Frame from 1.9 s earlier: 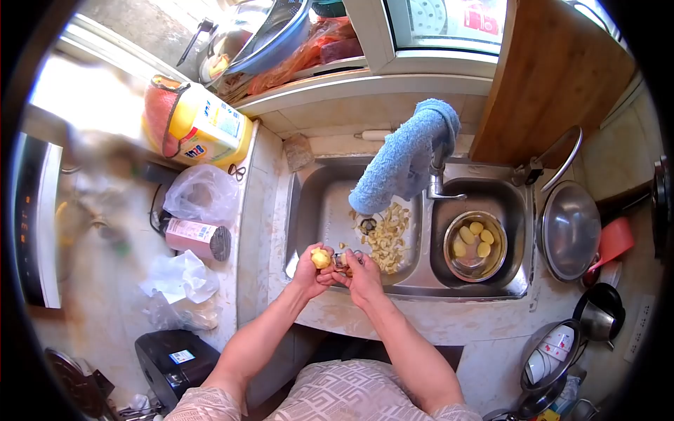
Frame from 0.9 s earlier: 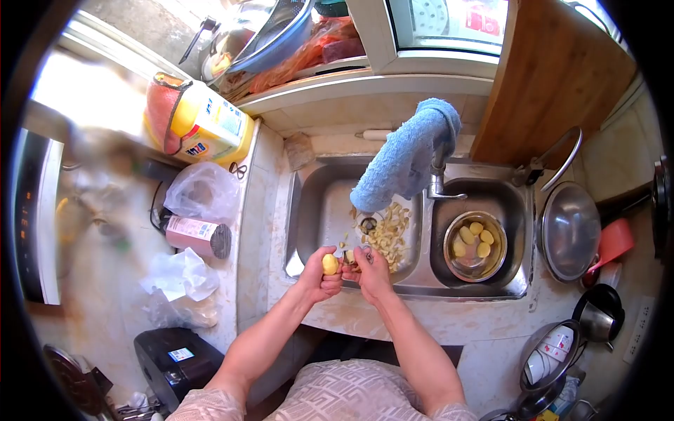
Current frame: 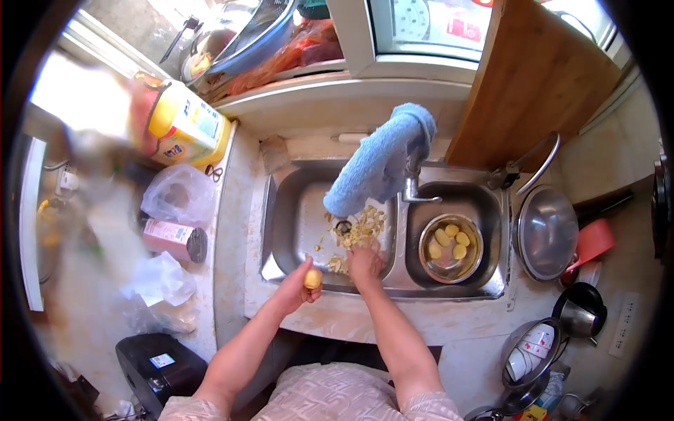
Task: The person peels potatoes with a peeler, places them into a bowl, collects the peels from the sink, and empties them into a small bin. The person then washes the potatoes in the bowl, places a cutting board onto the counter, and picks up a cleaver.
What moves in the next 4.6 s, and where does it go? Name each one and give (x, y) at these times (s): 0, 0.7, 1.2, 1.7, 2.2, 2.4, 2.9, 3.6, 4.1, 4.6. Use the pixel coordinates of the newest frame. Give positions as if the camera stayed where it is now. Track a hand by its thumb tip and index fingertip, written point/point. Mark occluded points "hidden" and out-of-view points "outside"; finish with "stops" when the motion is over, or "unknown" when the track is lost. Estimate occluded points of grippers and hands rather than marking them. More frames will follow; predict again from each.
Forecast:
metal peeler: hidden hidden hidden hidden hidden hidden hidden (380, 232) (341, 222) (343, 224)
left hand: (309, 256)/(318, 279) (435, 220)/(430, 194) (378, 247)/(375, 230) (320, 257)/(318, 252) (386, 250)/(390, 231) (424, 225)/(425, 198) (377, 215)/(379, 210) (347, 220)/(362, 217) (343, 222)/(349, 216) (344, 218)/(352, 215)
right hand: (343, 250)/(345, 251) (378, 261)/(380, 259) (472, 187)/(476, 188) (469, 201)/(477, 197) (483, 195)/(486, 190) (482, 207)/(487, 210) (394, 230)/(390, 238) (362, 226)/(362, 227) (355, 201)/(347, 200) (355, 220)/(359, 213)

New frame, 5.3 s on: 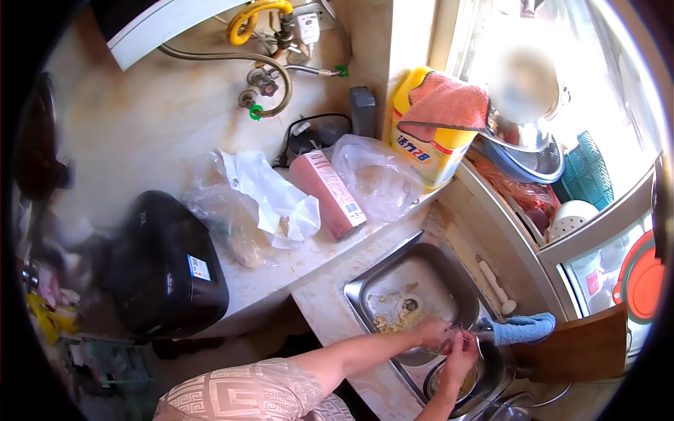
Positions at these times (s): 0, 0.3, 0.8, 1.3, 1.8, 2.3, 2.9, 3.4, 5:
metal peeler: (455, 330) (410, 303) (325, 246) (319, 243) (314, 240) (312, 249) stops
pile of potato peels: (398, 319) (398, 319) (398, 319) (398, 319) (398, 319) (398, 319) (398, 319) (423, 323) (402, 324)
left hand: (447, 336)/(448, 334) (384, 326)/(384, 323) (386, 326)/(379, 326) (375, 313)/(372, 313) (377, 316)/(377, 313) (381, 303)/(379, 302) (416, 279)/(410, 278) (433, 309)/(439, 301) (409, 316)/(412, 307)
right hand: (460, 333)/(460, 334) (422, 334)/(423, 335) (323, 258)/(327, 247) (421, 328)/(422, 331) (295, 263)/(302, 257) (475, 351)/(471, 357) (423, 378)/(426, 378) (420, 380)/(427, 379) outside

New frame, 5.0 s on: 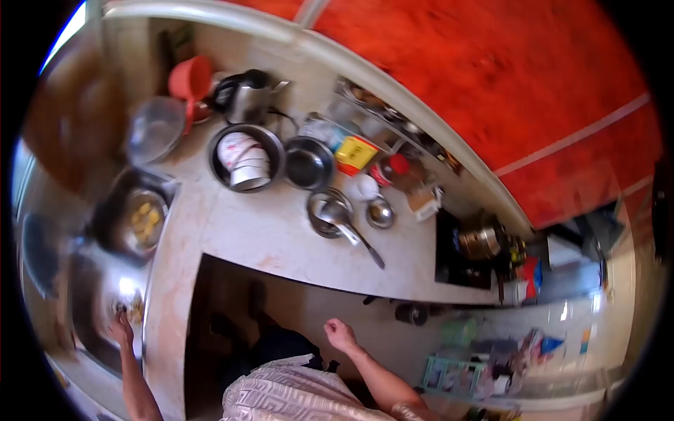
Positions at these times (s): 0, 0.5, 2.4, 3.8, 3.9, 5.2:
small bin with blue liner: (412, 314) (412, 314) (356, 332) (246, 316) stops
pile of potato peels: (135, 310) hidden hidden (138, 293) (138, 297) (141, 301)
left hand: (124, 312)/(120, 311) (177, 309)/(169, 302) (286, 343)/(278, 341) (127, 286)/(130, 292) (123, 283)/(125, 288) (129, 314)/(123, 304)
right hand: (324, 325)/(326, 323) (382, 357)/(378, 359) (382, 339)/(379, 335) (259, 313)/(255, 305) (261, 312)/(257, 303) (257, 304)/(254, 298)

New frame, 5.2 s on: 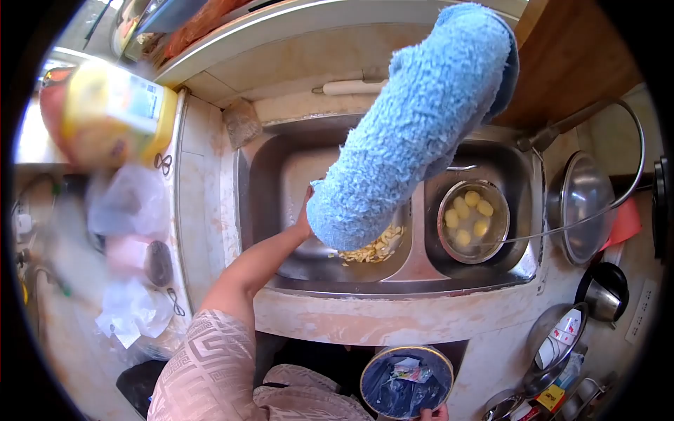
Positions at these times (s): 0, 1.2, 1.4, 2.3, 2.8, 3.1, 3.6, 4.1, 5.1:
pile of potato peels: (372, 246) (372, 246) (377, 249) (371, 248) (391, 247) (389, 251) (368, 252) (380, 297) (397, 371)
left hand: (343, 222)/(349, 205) (361, 178)/(361, 169) (392, 230)/(401, 211) (377, 234)/(376, 224) (400, 252)/(392, 253) (394, 264)/(392, 260) (381, 253)/(387, 253) (415, 405)/(422, 396) (371, 190)/(373, 179)

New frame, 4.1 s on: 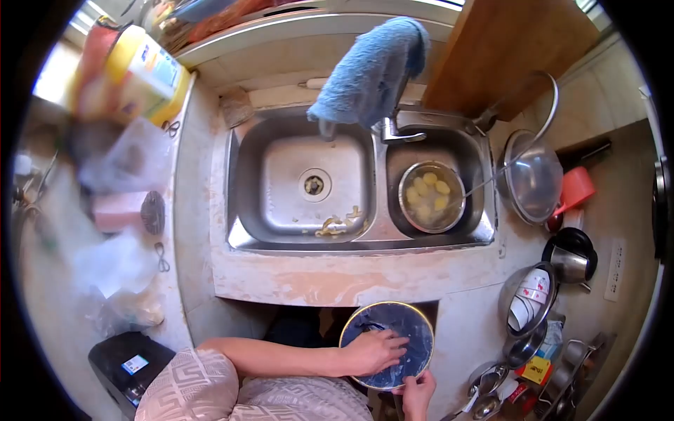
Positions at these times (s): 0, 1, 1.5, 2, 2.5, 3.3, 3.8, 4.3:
pile of potato peels: (351, 257) (374, 337) stops
left hand: (396, 362)/(401, 352) (342, 172)/(343, 164) (350, 178)/(359, 161) (368, 216)/(369, 219) (361, 229)/(360, 227) (313, 223)/(319, 211) (321, 245)/(322, 246) (335, 220)/(333, 223)

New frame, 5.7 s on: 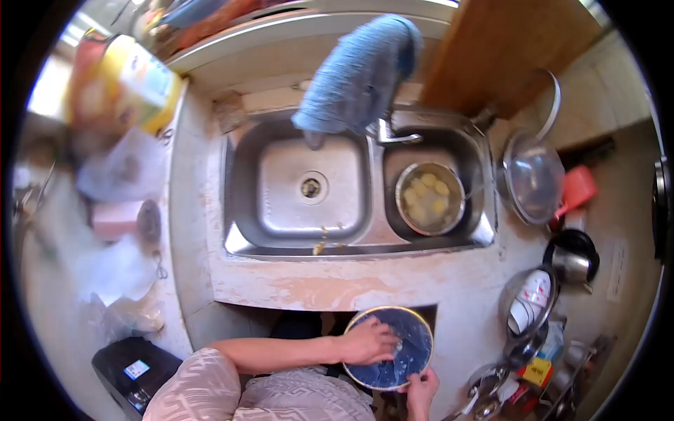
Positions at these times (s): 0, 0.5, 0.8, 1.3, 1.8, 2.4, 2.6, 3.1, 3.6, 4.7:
metal sink drain strainer: (311, 187) (311, 187) (311, 187) (311, 187) (311, 187) (311, 187) (311, 187) (311, 187) (311, 187) (362, 283)
left hand: (391, 353)/(391, 349) (339, 236)/(334, 221) (340, 233)/(344, 238) (335, 229)/(339, 236) (351, 244)/(347, 246) (378, 292)/(365, 297) (396, 365)/(395, 355) (321, 241)/(325, 237) (368, 332)/(381, 318) (355, 295)/(357, 280)
right hand: (410, 377)/(410, 374) (415, 377)/(416, 374) (415, 379)/(415, 378) (414, 379)/(416, 374) (410, 378)/(412, 375) (406, 372)/(407, 371) (405, 374)/(406, 369) (408, 380)/(409, 376) (406, 380)/(405, 378) (396, 376)/(397, 377)

